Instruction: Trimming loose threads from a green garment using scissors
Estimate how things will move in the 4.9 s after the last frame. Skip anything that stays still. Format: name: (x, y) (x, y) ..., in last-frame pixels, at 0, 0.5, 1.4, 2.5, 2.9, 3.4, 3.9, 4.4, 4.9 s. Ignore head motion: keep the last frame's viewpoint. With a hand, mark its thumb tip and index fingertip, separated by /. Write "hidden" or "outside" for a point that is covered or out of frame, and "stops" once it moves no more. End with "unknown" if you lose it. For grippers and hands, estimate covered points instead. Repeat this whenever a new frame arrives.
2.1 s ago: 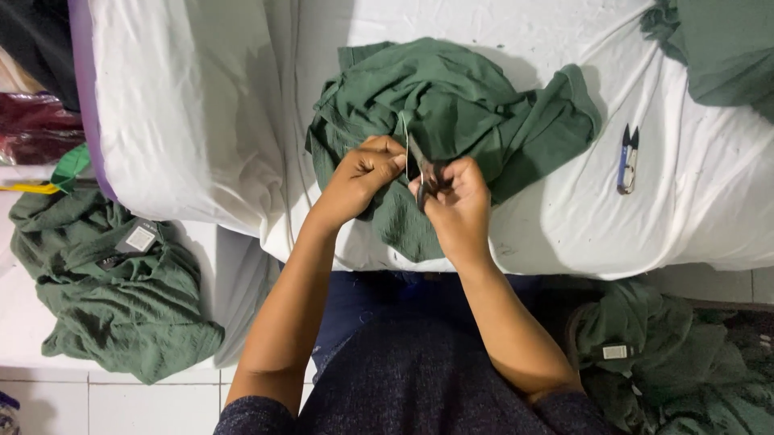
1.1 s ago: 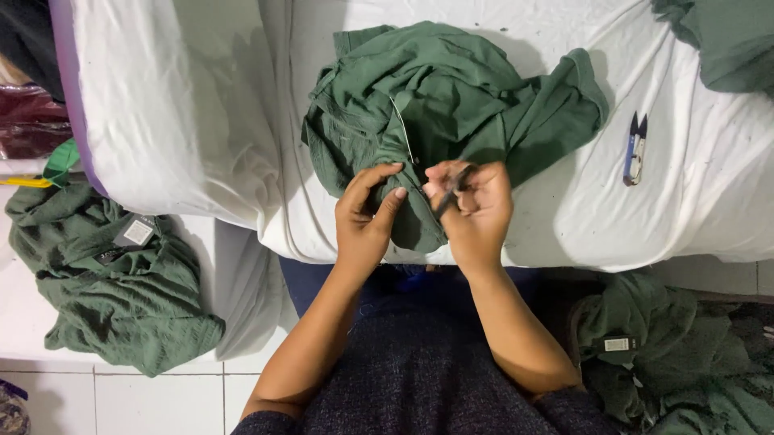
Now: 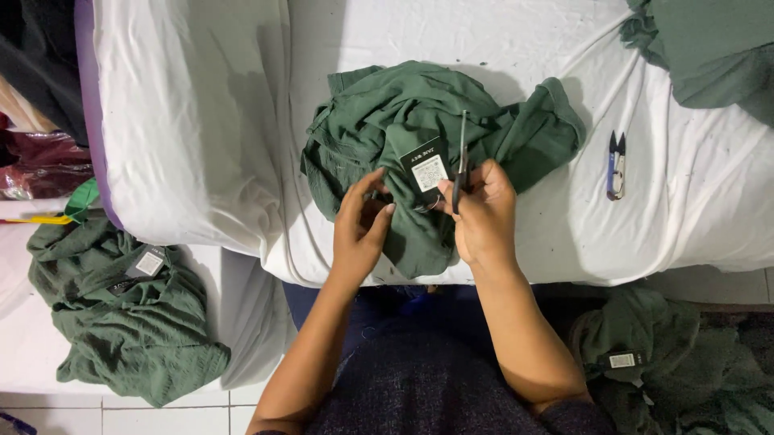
green garment: (426, 151) (426, 150) (431, 148) (382, 157) stops
black-handled scissors: (461, 167) (491, 184) (538, 159) (472, 204) (460, 213) (453, 215) (433, 235) (440, 242) (466, 241)
left hand: (390, 204)/(383, 172) (381, 180)/(381, 177) (373, 125)/(382, 115) (381, 205)/(346, 163) (396, 220)/(405, 224) (387, 240)/(375, 234) (399, 245)/(374, 228) (402, 246)/(376, 224) (402, 245)/(376, 221)
right hand: (437, 181)/(462, 186) (475, 180)/(499, 194) (491, 162)/(518, 173) (437, 218)/(469, 223) (427, 223)/(460, 227) (430, 221)/(457, 229) (412, 225)/(438, 237) (413, 230)/(445, 248) (435, 228)/(466, 241)

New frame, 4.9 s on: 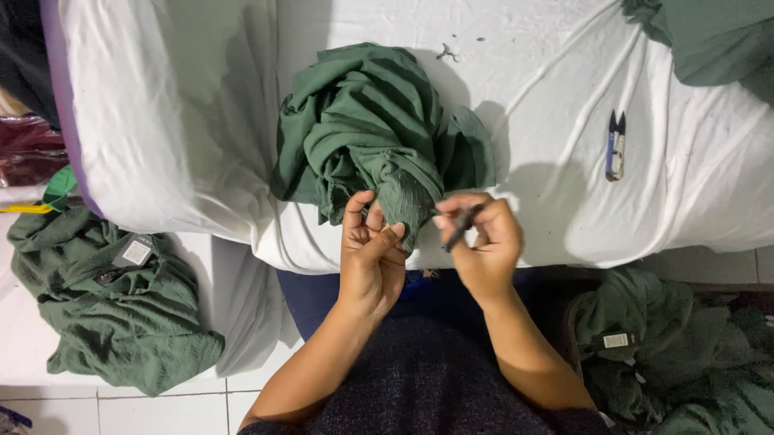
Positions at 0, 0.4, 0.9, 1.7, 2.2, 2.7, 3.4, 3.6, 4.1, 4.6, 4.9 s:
green garment: (373, 135) (373, 135) (373, 138) (370, 136) (376, 140) (373, 141) (375, 147) (373, 146) (362, 140) (370, 147) (371, 157)
black-handled scissors: (462, 224) (499, 216) (416, 198) (433, 207) (441, 200) (434, 203) (474, 167) (448, 175) (401, 99) (459, 143) (360, 122)
left hand: (395, 229)/(369, 205) (388, 228)/(364, 201) (375, 223)/(365, 207) (389, 220)/(364, 199) (363, 203)/(341, 194) (341, 193)/(335, 186) (351, 215)/(337, 209) (346, 215)/(347, 197) (340, 190)/(285, 149) (347, 222)/(321, 189) (342, 218)/(320, 191)
right hand: (430, 211)/(461, 224) (463, 203)/(490, 209) (402, 197)/(436, 212) (408, 202)/(441, 209) (417, 206)/(445, 216) (409, 216)/(431, 222) (439, 178)/(463, 183) (433, 180)/(461, 191) (371, 108)/(408, 105) (432, 137)/(470, 147) (377, 136)/(384, 120)

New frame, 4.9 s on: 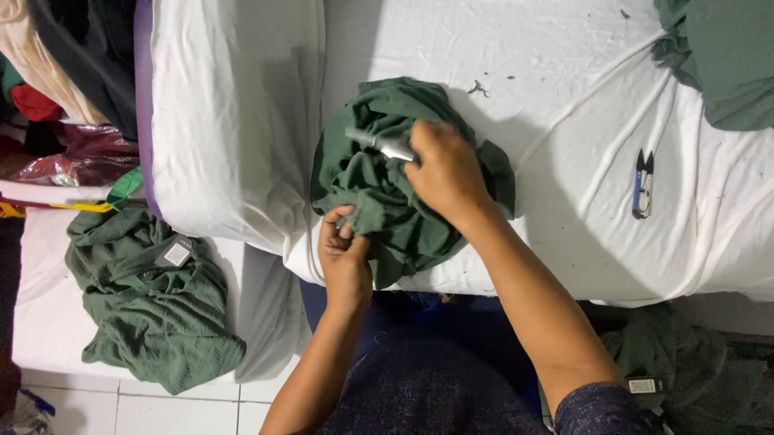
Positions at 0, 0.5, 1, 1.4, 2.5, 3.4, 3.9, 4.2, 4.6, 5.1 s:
green garment: (402, 181) (429, 174) (460, 166) (441, 173) (433, 171) (435, 166) (429, 158) (435, 159) (425, 158) (430, 155)
black-handled scissors: (394, 149) (562, 162) (621, 81) (537, 176) (493, 240) (457, 237) (435, 170) (464, 182) (439, 171) (458, 235)
left hand: (370, 236)/(352, 209) (356, 234)/(335, 216) (352, 238)/(332, 217) (354, 227)/(344, 221) (377, 229)/(380, 218) (368, 219)/(368, 241) (408, 223)/(401, 200) (393, 205)/(394, 190) (400, 203)/(408, 198) (403, 196)/(404, 198)
right hand: (408, 162)/(416, 148) (540, 166)/(566, 183) (596, 85)/(627, 95) (510, 173)/(540, 187) (465, 234)/(498, 243) (428, 245)/(450, 236) (411, 186)/(444, 193) (435, 194)/(467, 202) (413, 186)/(447, 188) (441, 257)/(478, 238)

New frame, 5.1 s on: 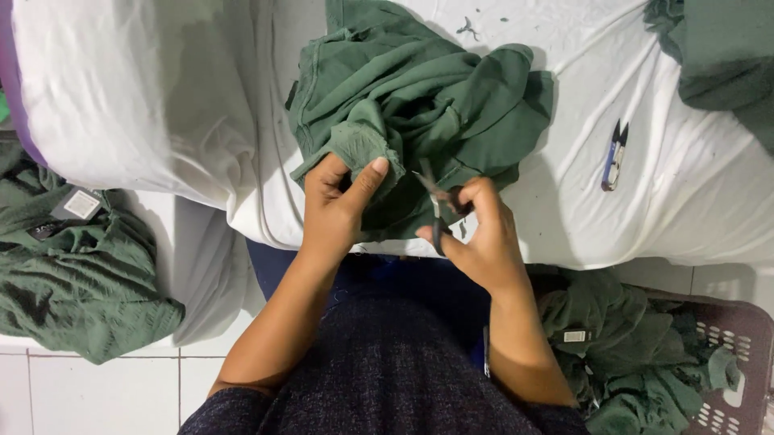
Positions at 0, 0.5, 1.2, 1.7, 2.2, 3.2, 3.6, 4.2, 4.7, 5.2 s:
green garment: (417, 106) (412, 124) (403, 131) (412, 114) (419, 118) (420, 109) (420, 110) (431, 111) (417, 122) (414, 115)
black-handled scissors: (440, 203) (497, 172) (422, 213) (480, 134) (520, 216) (409, 126) (426, 140) (525, 186) (506, 102) (534, 126)
left hand: (384, 157)/(385, 159) (306, 148)/(296, 127) (345, 170)/(315, 132) (299, 165)/(270, 148) (311, 134)/(275, 92) (371, 134)/(367, 122) (372, 141)/(381, 147) (411, 174)/(413, 166) (336, 203)/(340, 173) (320, 182)/(332, 181)
right hand: (419, 227)/(461, 208) (470, 177)/(508, 189) (404, 207)/(437, 215) (463, 131)/(495, 147) (490, 234)/(516, 224) (389, 145)/(426, 150) (405, 144)/(442, 158) (515, 178)/(529, 181) (477, 112)/(498, 123) (521, 122)/(540, 138)

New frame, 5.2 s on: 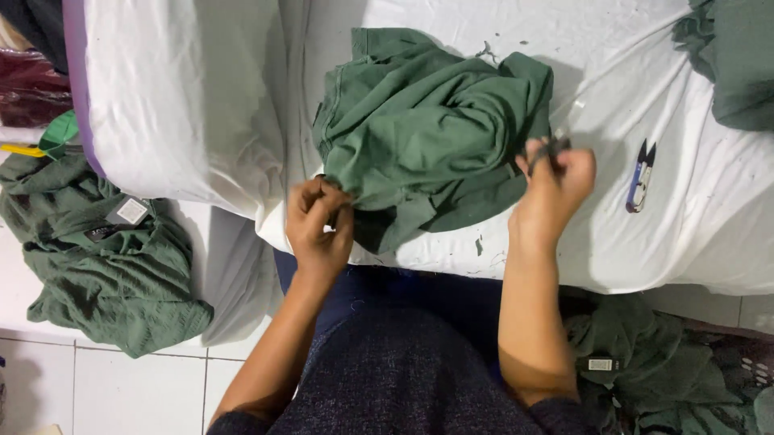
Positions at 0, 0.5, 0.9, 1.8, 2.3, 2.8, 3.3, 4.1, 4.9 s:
black-handled scissors: (550, 147) (445, 183) (485, 183) (442, 219) (504, 192) (431, 190) (577, 229) (448, 172) (433, 184)
left hand: (338, 197)/(349, 196) (345, 209)/(350, 210) (323, 202)/(318, 196) (390, 197)/(392, 198) (387, 195)/(395, 200) (391, 197)/(399, 202) (379, 190)/(388, 197) (336, 183)/(328, 181) (394, 194)/(392, 209)
right hand: (537, 142)/(556, 159) (431, 194)/(460, 202) (464, 188)/(491, 199) (420, 212)/(457, 226) (464, 198)/(492, 202) (415, 192)/(448, 204) (532, 248)/(559, 240) (427, 188)/(458, 195) (422, 189)/(452, 198)

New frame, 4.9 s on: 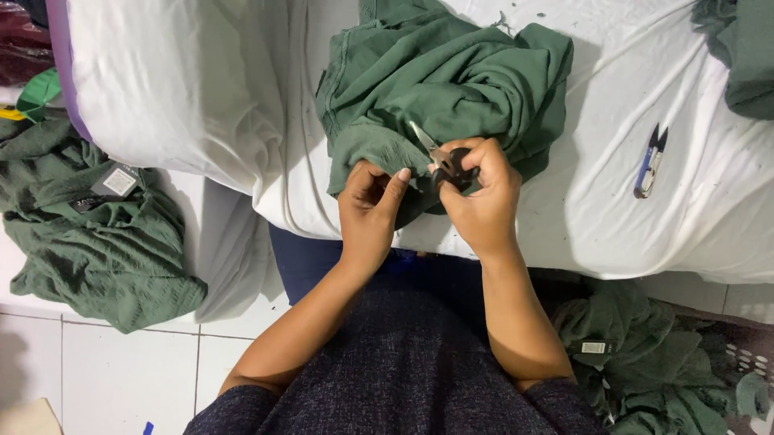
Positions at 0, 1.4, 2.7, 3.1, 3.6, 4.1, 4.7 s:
green garment: (441, 101) (441, 113) (438, 119) (440, 118) (440, 115) (438, 117) (439, 122)
black-handled scissors: (443, 160) (533, 160) (448, 217) (498, 173) (439, 216) (515, 149) (524, 106)
left hand: (401, 170)/(398, 185) (383, 178)/(376, 170) (372, 187)/(371, 191) (384, 193)/(385, 181) (365, 196)/(357, 211) (317, 187)/(301, 202) (405, 206)/(390, 155)
right hand: (430, 165)/(463, 175) (498, 174)/(525, 176) (418, 204)/(454, 222) (457, 177)/(488, 183) (441, 209)/(456, 223) (495, 143)/(527, 164) (504, 109)/(546, 114)

